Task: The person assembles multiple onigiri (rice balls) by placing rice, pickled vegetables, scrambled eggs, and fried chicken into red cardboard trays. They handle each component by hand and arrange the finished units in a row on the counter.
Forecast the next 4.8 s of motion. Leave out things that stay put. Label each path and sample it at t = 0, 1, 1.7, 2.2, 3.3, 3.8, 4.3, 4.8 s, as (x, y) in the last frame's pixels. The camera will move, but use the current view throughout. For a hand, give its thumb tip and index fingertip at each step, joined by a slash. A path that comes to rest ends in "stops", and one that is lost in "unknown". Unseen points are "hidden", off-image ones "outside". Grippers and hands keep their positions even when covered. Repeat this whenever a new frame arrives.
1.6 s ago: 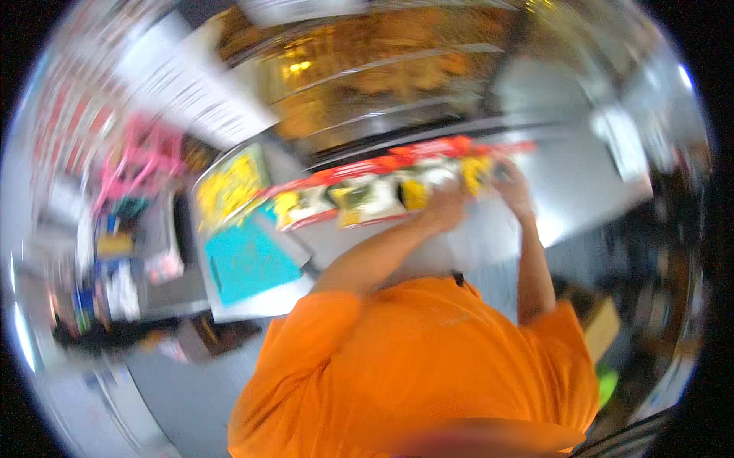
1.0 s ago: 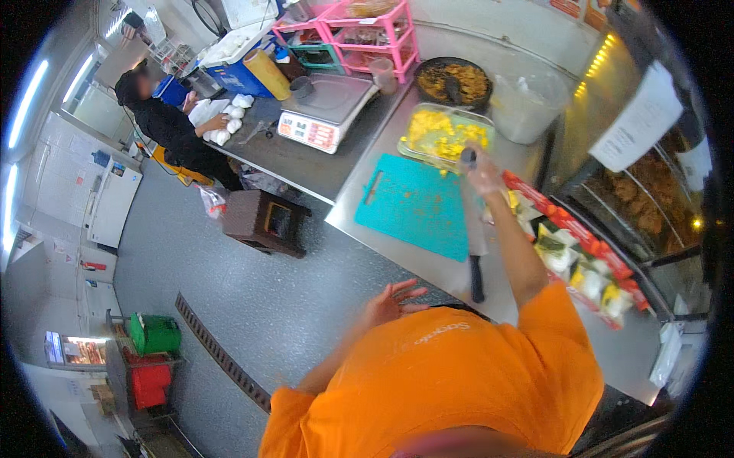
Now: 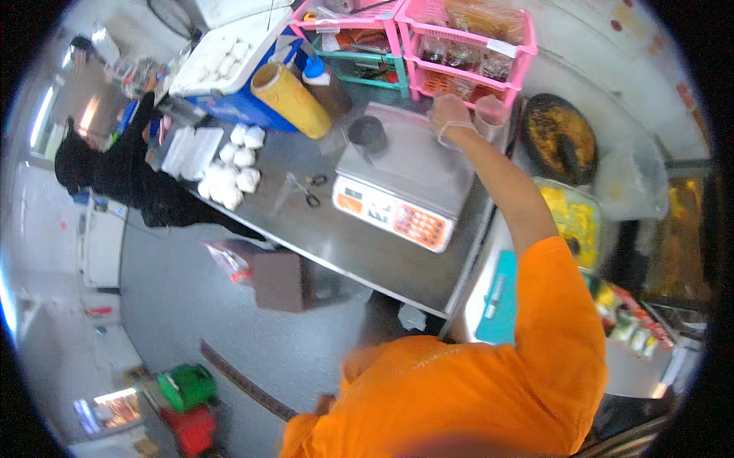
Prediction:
bunch of orange sauce packets: hidden hidden hidden (425, 99) (581, 420) (621, 366) (630, 352) (645, 353)
orange sauce packet: hidden hidden hidden hidden (594, 346) (612, 307) stops
left hand: (338, 386)/(335, 385) (292, 290)/(294, 290) (293, 301)/(295, 300) (314, 269)/(317, 265) (606, 370)/(607, 362) (619, 372)/(622, 358) (616, 336)/(611, 325) (640, 363)/(647, 350)
right hand: (437, 107)/(440, 100) (449, 73)/(452, 75) (431, 83)/(433, 86) (433, 94)/(438, 84) (589, 424)/(595, 408) (630, 362)/(629, 349) (640, 343)/(630, 336) (655, 342)/(649, 343)

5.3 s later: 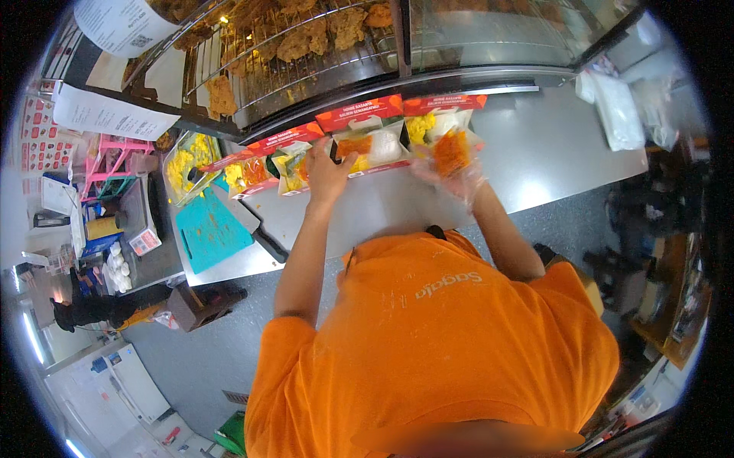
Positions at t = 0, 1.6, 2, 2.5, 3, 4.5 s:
bunch of orange sauce packets: (451, 152) (139, 183) hidden hidden hidden hidden
left hand: (349, 151)/(330, 142) (282, 360)/(285, 359) (196, 309)/(187, 304) (268, 329)/(266, 323) (272, 292)/(267, 289) (308, 223)/(313, 201)
right hand: (462, 128)/(427, 132) (140, 183)/(141, 184) (162, 234)/(177, 224) (309, 318)/(345, 281) (330, 89)/(351, 54) (313, 172)/(326, 154)

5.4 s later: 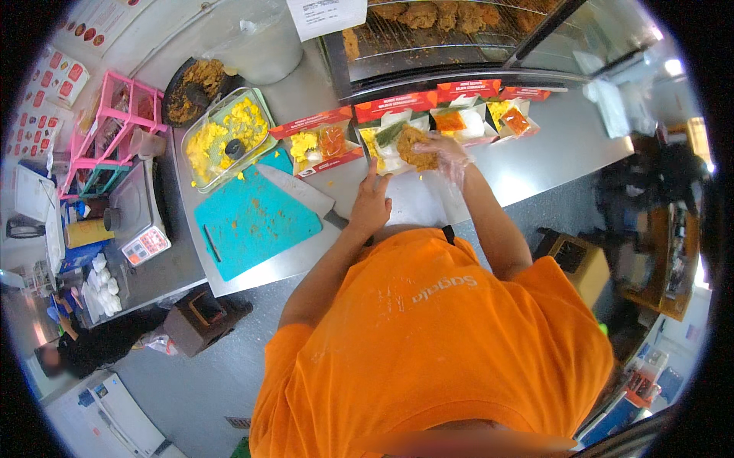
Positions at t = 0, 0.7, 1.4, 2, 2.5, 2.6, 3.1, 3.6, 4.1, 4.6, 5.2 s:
fried chicken piece: (416, 148) (415, 131) (414, 139) stops
fried chicken piece: hidden hidden hidden outside (502, 58) (494, 93) (479, 120) (480, 126) (482, 139) stops
fried chicken piece: hidden hidden hidden hidden hidden hidden hidden hidden hidden outside (589, 60)
left hand: (387, 202)/(390, 175) (383, 203)/(387, 176) (380, 205)/(383, 174) (383, 224)/(378, 202) (451, 171)/(448, 145) (449, 171)/(439, 145) (440, 194)/(441, 164) (439, 198)/(443, 165) (450, 194)/(447, 164) (411, 220)/(404, 206) (482, 184)/(478, 177)
right hand: (413, 145)/(406, 137) (412, 126)/(416, 124) (416, 147)/(421, 145) outside (512, 43)/(486, 37) (495, 76)/(471, 75) (467, 122)/(478, 117) (472, 132)/(486, 109) (459, 56)/(453, 43) outside (568, 56)/(541, 37)

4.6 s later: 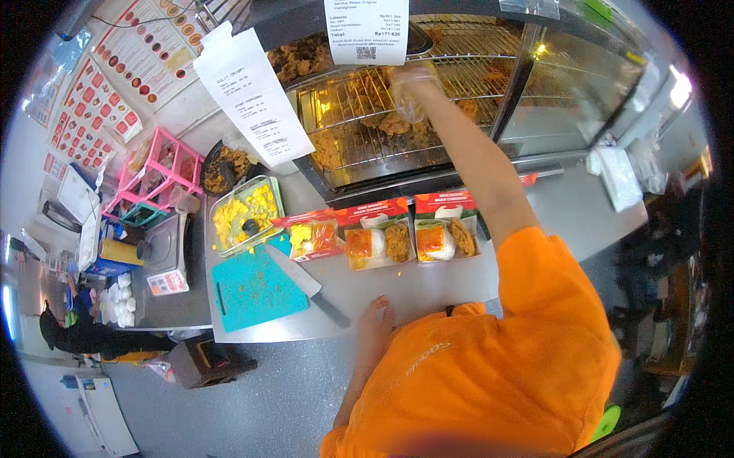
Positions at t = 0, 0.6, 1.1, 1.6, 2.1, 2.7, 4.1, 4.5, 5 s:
fried chicken piece: (404, 85) (514, 142) (522, 197) (519, 206) (517, 202) hidden (523, 213) stops
fried chicken piece: hidden hidden hidden hidden hidden hidden (350, 254) (345, 231) (348, 233)
left hand: (388, 310)/(382, 297) (459, 280)/(456, 273) (482, 265)/(485, 235) (472, 264)/(485, 240) (477, 263)/(484, 245) (464, 268)/(458, 251) (305, 255)/(299, 243) (305, 255)/(292, 245) (308, 258)/(304, 244)
right hand: (394, 91)/(401, 90) (521, 142)/(499, 126) (514, 205)/(514, 195) (511, 212)/(514, 201) (511, 212)/(510, 197) (461, 144)/(458, 128) (346, 255)/(343, 236) (330, 236)/(347, 232) (338, 241)/(344, 228)

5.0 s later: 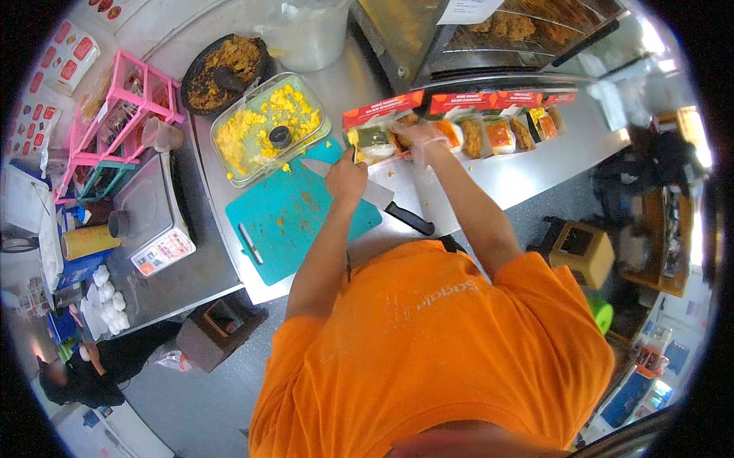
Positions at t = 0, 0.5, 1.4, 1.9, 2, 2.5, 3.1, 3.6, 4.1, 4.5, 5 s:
sliding glass warmer door: (601, 45) (601, 45) (601, 45) (609, 49) (602, 44) (532, 17) (511, 20) stops
black stone pestle: (228, 79) (228, 79) (228, 79) (228, 79) (228, 79) (228, 79) (228, 79) (302, 109) (412, 169) (548, 177) (584, 112)
left hand: (360, 165)/(349, 149) (360, 168)/(350, 153) (355, 175)/(342, 169) (381, 184)/(366, 175) (417, 176)/(405, 165) (504, 143)/(495, 142) (362, 226)/(347, 221) (265, 319)/(254, 316) (276, 192)/(275, 170) (480, 173)/(485, 163) (531, 164)/(532, 143)
right hand: (395, 140)/(395, 126) (420, 149)/(407, 139) (502, 80)/(508, 62) (560, 45)/(566, 55) (546, 46)/(553, 50) (481, 53)/(459, 40) (289, 141)/(290, 99) (226, 86)/(235, 74) (440, 180)/(411, 160) (557, 179)/(546, 171) (586, 123)/(584, 112)

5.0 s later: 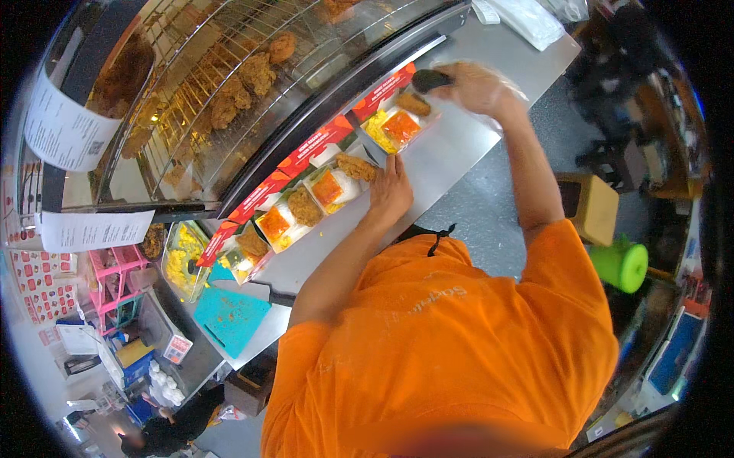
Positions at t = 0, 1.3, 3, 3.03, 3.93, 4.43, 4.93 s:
black stone pestle: (434, 79) (402, 94) (360, 166) (357, 165) (302, 200) (309, 176) (309, 185)
left hand: (404, 183)/(397, 156) (408, 181)/(401, 159) (364, 228)/(357, 216) (353, 232)/(346, 220) (306, 252)/(303, 245) (301, 247)/(300, 243) (298, 244)/(299, 237)
right hand: (434, 98)/(436, 77) (398, 105)/(407, 95) (360, 171)/(370, 152) (356, 172)/(365, 152) (296, 200)/(306, 187) (311, 188)/(320, 180) (302, 191)/(311, 181)

